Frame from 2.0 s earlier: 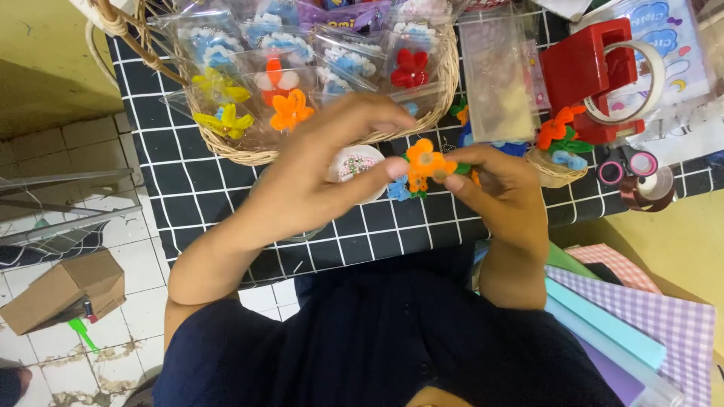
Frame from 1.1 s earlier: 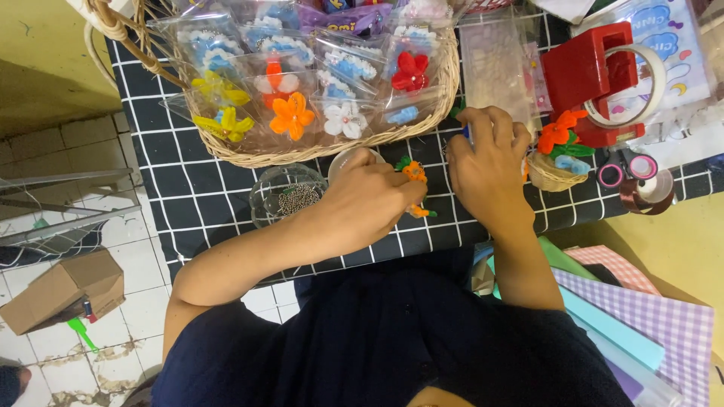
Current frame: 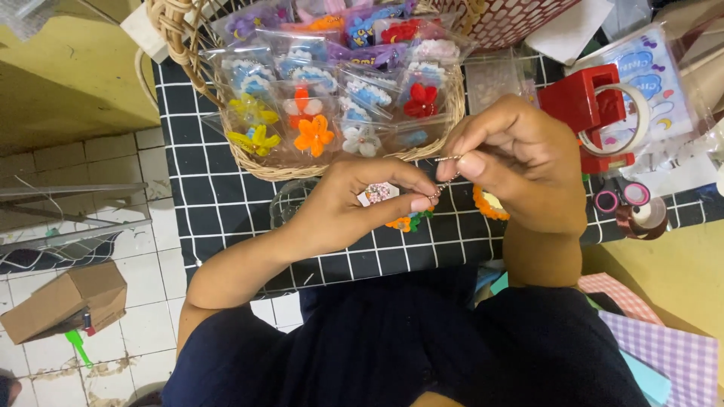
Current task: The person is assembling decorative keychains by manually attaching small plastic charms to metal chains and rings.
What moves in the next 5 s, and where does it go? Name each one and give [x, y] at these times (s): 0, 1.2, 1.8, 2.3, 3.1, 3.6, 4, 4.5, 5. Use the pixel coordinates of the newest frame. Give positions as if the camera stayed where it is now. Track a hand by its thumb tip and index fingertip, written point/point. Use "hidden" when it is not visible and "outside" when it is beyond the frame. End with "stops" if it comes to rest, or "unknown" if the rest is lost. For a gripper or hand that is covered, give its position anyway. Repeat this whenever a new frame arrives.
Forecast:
orange flower charm with green leaves: [400, 223] hidden hidden hidden [407, 170] [410, 177] [410, 174] [413, 172] [415, 177]
small metal ball chain: [447, 170] [502, 178] [515, 171] [501, 128] [456, 176] [432, 174] [430, 170] [433, 166] [429, 171]
left hand: [425, 204]/[436, 190] [396, 229]/[405, 225] [387, 235]/[399, 229] [384, 240]/[414, 237] [402, 187]/[401, 138] [406, 195]/[399, 160] [409, 193]/[400, 156] [414, 192]/[402, 154] [415, 191]/[406, 164]
right hand: [460, 159]/[460, 150] [566, 181]/[566, 182] [564, 166]/[556, 159] [508, 140]/[509, 113] [469, 176]/[467, 166] [434, 178]/[433, 167] [428, 176]/[433, 166] [432, 166]/[439, 164] [430, 174]/[439, 168]

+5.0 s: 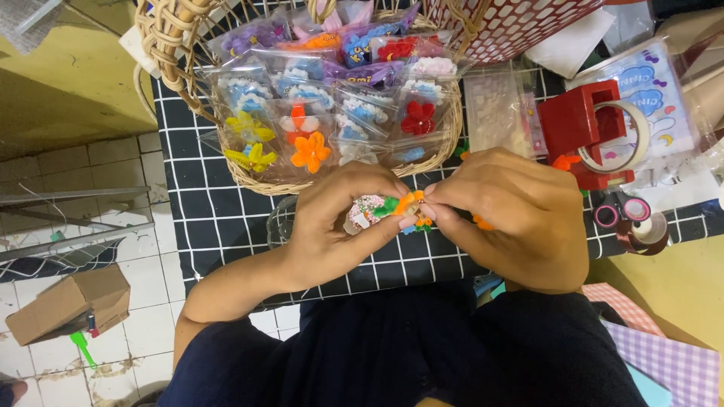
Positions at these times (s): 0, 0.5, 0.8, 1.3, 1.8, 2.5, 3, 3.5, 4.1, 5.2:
orange flower charm with green leaves: [408, 205] [415, 207] [413, 210] [410, 207] [425, 215] [423, 218] [424, 227] [417, 226] [411, 216] [370, 190]
small metal ball chain: [421, 201] hidden hidden hidden hidden [426, 214] [422, 228] [413, 233] [406, 218] [354, 171]
left hand: [409, 218]/[399, 193] [405, 220]/[408, 204] [411, 227]/[408, 199] [409, 224]/[402, 192] [414, 233]/[415, 214] [406, 240]/[413, 225] [414, 253]/[408, 236] [401, 233]/[402, 226] [396, 224]/[402, 209] [341, 161]/[335, 161]
right hand: [423, 203]/[431, 199] [425, 213]/[432, 203] [422, 226]/[439, 218] [418, 224]/[423, 217] [417, 214]/[435, 214] [441, 227]/[441, 223] [451, 264]/[443, 245] [432, 257]/[443, 253] [436, 247]/[425, 233] [430, 198]/[412, 197]

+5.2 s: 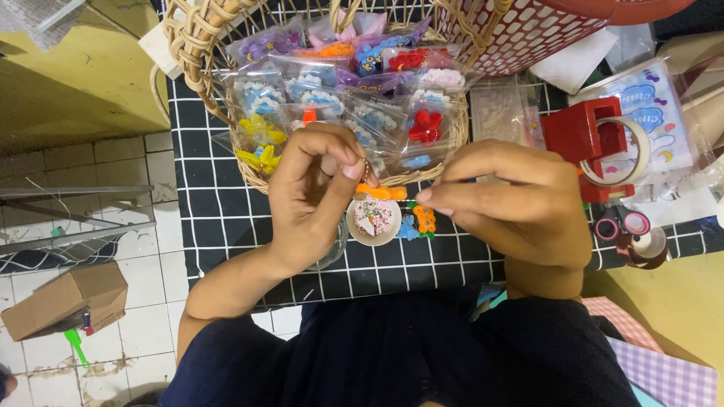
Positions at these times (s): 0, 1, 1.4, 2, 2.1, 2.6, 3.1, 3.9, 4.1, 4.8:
orange flower charm with green leaves: [382, 192] [385, 172] [383, 169] [390, 185] [390, 182] [391, 183] [394, 187] [399, 189] [397, 198] [408, 194]
small metal ball chain: [368, 173] [395, 184] [398, 186] [391, 196] [392, 196] [393, 199] [397, 196] [403, 181] [403, 178] [408, 167]
left hand: [355, 163]/[350, 163] [385, 193]/[381, 178] [381, 192]/[382, 185] [383, 197]/[367, 203] [381, 199]/[367, 205] [381, 199]/[368, 207] [387, 193]/[373, 190] [388, 186]/[385, 158] [378, 178]/[386, 155] [395, 217]/[389, 134]
right hand: [440, 201]/[423, 200] [410, 190]/[412, 171] [402, 201]/[419, 157] [393, 209]/[411, 172] [395, 208]/[411, 173] [393, 213]/[412, 181] [395, 205]/[415, 174] [410, 187]/[414, 157] [421, 175]/[427, 150] [430, 164]/[434, 139]

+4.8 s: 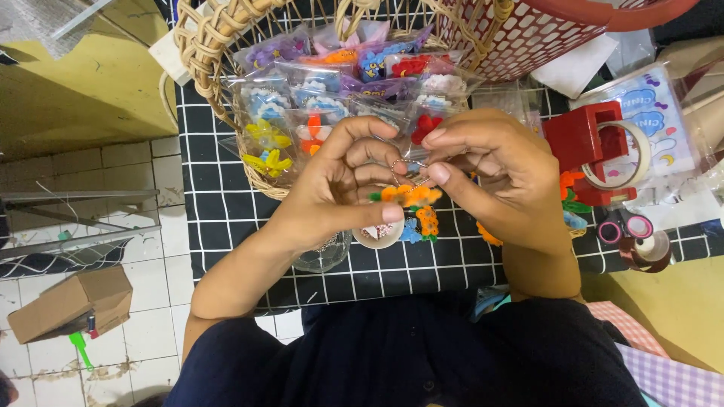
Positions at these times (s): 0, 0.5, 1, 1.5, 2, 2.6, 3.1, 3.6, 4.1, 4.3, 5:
orange flower charm with green leaves: [409, 196] [400, 182] [399, 176] [413, 193] [441, 211] [431, 217] [420, 213] stops
orange flower charm with green leaves: hidden hidden hidden hidden hidden [473, 164] [473, 164] [473, 164] [482, 149] [498, 148] [531, 131]
small metal ball chain: [409, 170] [390, 161] [384, 154] [407, 177] [441, 196] [424, 196] [413, 196] [413, 196] hidden hidden hidden
blue fuzzy-framed round mirror: hidden hidden hidden hidden [499, 198] [499, 198] [499, 198] [499, 198] [499, 198] [507, 176] [491, 163]
stack of clear plastic bags: [503, 99] [503, 99] [503, 99] [503, 99] [503, 99] [503, 99] [503, 99] [503, 99] [513, 126] [519, 118] [514, 134]
left hand: [397, 217]/[391, 137] [392, 195]/[368, 130] [385, 188]/[359, 136] [400, 201]/[400, 137] [411, 228]/[432, 175] [308, 187]/[295, 141] [245, 182]/[213, 136] [244, 182]/[215, 140] [258, 180]/[232, 137] [279, 183]/[259, 145] [299, 180]/[288, 146]
right hand: [431, 166]/[435, 141] [430, 183]/[425, 139] [420, 192]/[419, 139] [433, 166]/[415, 119] [466, 209]/[447, 187] [451, 228]/[436, 220] [516, 169]/[505, 165] [464, 169]/[484, 158] [488, 151]/[491, 146] [513, 138]/[515, 135] [552, 124]/[555, 128]

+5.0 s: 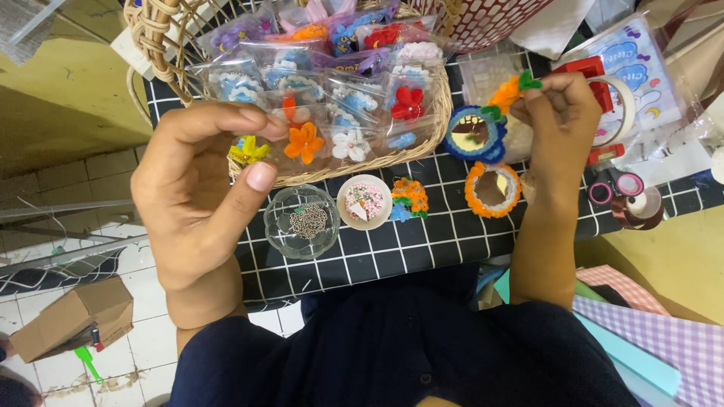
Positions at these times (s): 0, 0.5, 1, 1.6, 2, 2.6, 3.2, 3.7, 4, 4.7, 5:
orange flower charm with green leaves: [508, 94] [430, 151] [394, 161] [379, 166] [311, 156] [334, 149] [328, 144] [360, 158] [369, 168] [378, 174] [411, 198]
small metal ball chain: hidden hidden hidden hidden hidden hidden [306, 225] [394, 166] [390, 153] [411, 142] [430, 137]
left hand: [268, 163]/[250, 126] [368, 186]/[381, 175] [381, 173]/[383, 158] [355, 174]/[373, 160] [313, 149]/[315, 148] [329, 151]/[331, 133] [323, 141]/[323, 134] [356, 148]/[354, 143] [365, 157]/[378, 145] [367, 173]/[391, 147] [408, 205]/[420, 199]
right hand: [533, 89]/[536, 92] [465, 158]/[468, 152] [402, 185]/[406, 190] [404, 161]/[412, 146] [339, 200]/[331, 190] [330, 232]/[313, 221] [323, 237]/[328, 238] [410, 150]/[399, 149] [409, 144]/[404, 137] [429, 132]/[431, 127] [448, 132]/[450, 126]

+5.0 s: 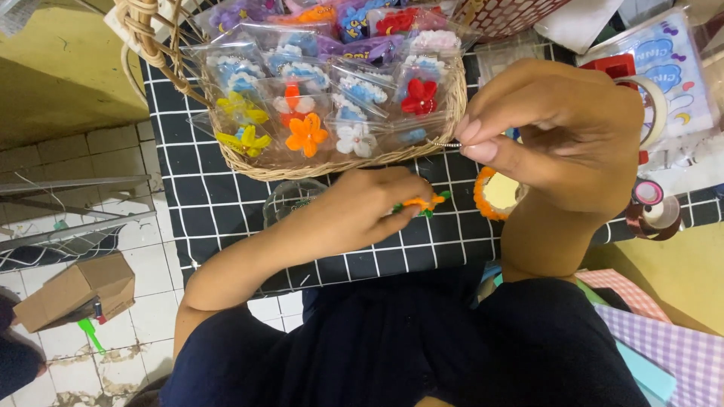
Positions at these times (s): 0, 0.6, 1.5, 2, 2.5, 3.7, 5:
orange flower charm with green leaves: [422, 203] [399, 209] stops
small metal ball chain: [449, 145] [397, 174] [325, 139] [338, 150] [339, 151] [376, 177] [379, 177]
left hand: [418, 210]/[431, 204] [386, 187]/[400, 130] [347, 146]/[350, 146] [354, 153]/[362, 150] [361, 157]/[368, 155] [366, 182]/[359, 168] [370, 183]/[363, 169]
right hand: [469, 140]/[473, 135] [402, 171]/[396, 164] [373, 192]/[384, 191] [377, 178]/[375, 179] [381, 196]/[388, 190] [386, 181]/[392, 165] [386, 188]/[393, 166]

